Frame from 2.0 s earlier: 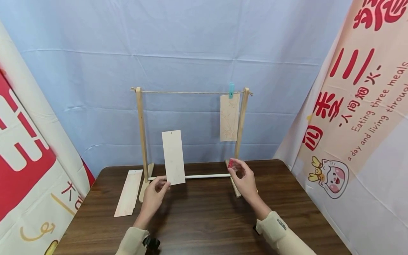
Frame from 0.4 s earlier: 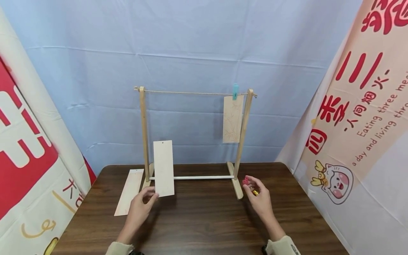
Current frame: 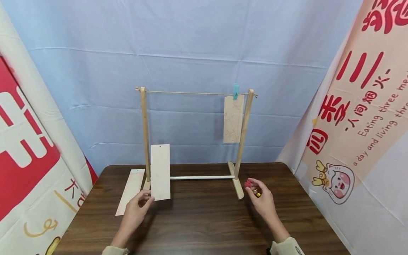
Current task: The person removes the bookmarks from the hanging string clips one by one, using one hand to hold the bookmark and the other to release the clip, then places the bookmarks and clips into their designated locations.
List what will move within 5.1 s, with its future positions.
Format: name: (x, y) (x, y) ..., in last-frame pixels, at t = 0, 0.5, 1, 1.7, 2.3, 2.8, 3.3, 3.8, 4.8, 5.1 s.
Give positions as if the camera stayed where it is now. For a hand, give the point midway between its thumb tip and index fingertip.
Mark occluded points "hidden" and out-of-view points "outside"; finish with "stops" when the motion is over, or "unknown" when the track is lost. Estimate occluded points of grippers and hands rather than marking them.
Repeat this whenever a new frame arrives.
pale wooden bookmark: (161, 172) (151, 177) (144, 182) (135, 184) (129, 186) (128, 188) (126, 191) (128, 194) stops
red plastic clip: (248, 184) (252, 187) (251, 190) stops
left hand: (159, 195) (149, 200) (139, 205) (128, 209) (122, 209) (121, 209) (118, 210) (120, 212) stops
right hand: (252, 183) (257, 187) (259, 190) (262, 194) (260, 196) stops

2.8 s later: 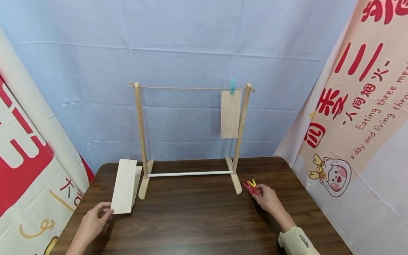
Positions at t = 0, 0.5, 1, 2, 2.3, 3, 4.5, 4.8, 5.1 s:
pale wooden bookmark: (124, 186) (122, 190) (125, 193) stops
left hand: (119, 207) (115, 208) (118, 210) (119, 211) (118, 212) (118, 213) (126, 204) (131, 200) (136, 196)
right hand: (259, 192) (258, 194) (259, 194) (258, 194) (258, 194) (258, 193) (256, 182) (255, 178) (255, 173)

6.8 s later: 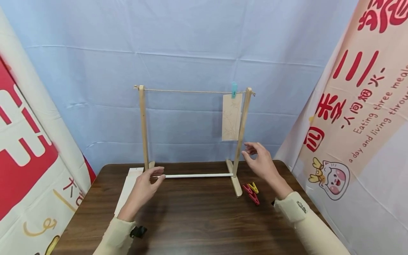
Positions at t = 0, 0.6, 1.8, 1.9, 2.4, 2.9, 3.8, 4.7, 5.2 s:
left hand: (170, 172) (183, 169) (201, 158) (202, 158) (207, 153) (212, 150) (220, 143) (222, 140) (225, 141)
right hand: (247, 149) (246, 140) (244, 125) (244, 123) (246, 116) (245, 110) (244, 99) (242, 89) (241, 87)

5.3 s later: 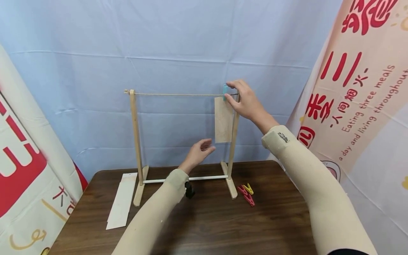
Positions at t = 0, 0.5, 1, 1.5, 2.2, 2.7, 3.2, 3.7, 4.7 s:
pale wooden bookmark: (224, 120) (224, 120) (224, 121) (223, 123) (222, 123) (221, 122) (219, 124) (218, 125) (209, 128)
left hand: (218, 143) (223, 143) (224, 146) (222, 147) (220, 146) (219, 146) (216, 147) (215, 148) (208, 152)

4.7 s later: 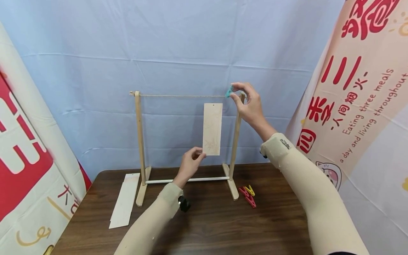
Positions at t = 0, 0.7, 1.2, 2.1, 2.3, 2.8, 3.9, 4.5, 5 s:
pale wooden bookmark: (212, 129) (208, 133) (205, 134) (198, 136) (196, 136) (194, 139) (191, 143) (187, 146) (185, 151)
teal plastic clip: (229, 92) (230, 102) (231, 110) (230, 124) (229, 126) (227, 133) (223, 149) (223, 155) (223, 161)
left hand: (211, 153) (206, 156) (203, 158) (197, 160) (195, 160) (194, 162) (192, 167) (188, 171) (187, 175)
right hand: (236, 90) (237, 100) (238, 109) (236, 123) (235, 125) (233, 133) (229, 147) (229, 154) (229, 159)

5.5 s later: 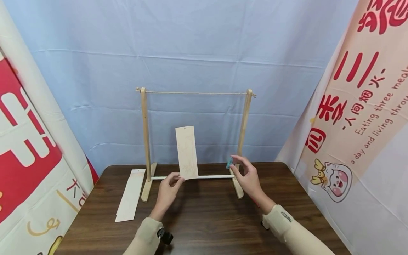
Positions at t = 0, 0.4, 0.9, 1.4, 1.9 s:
pale wooden bookmark: (187, 152) (182, 155) (177, 158) (172, 161) (165, 164)
teal plastic clip: (229, 164) (230, 166) (232, 169) (234, 171) (237, 174)
left hand: (189, 177) (185, 179) (180, 181) (174, 184) (167, 187)
right hand: (235, 161) (236, 164) (237, 167) (240, 170) (243, 172)

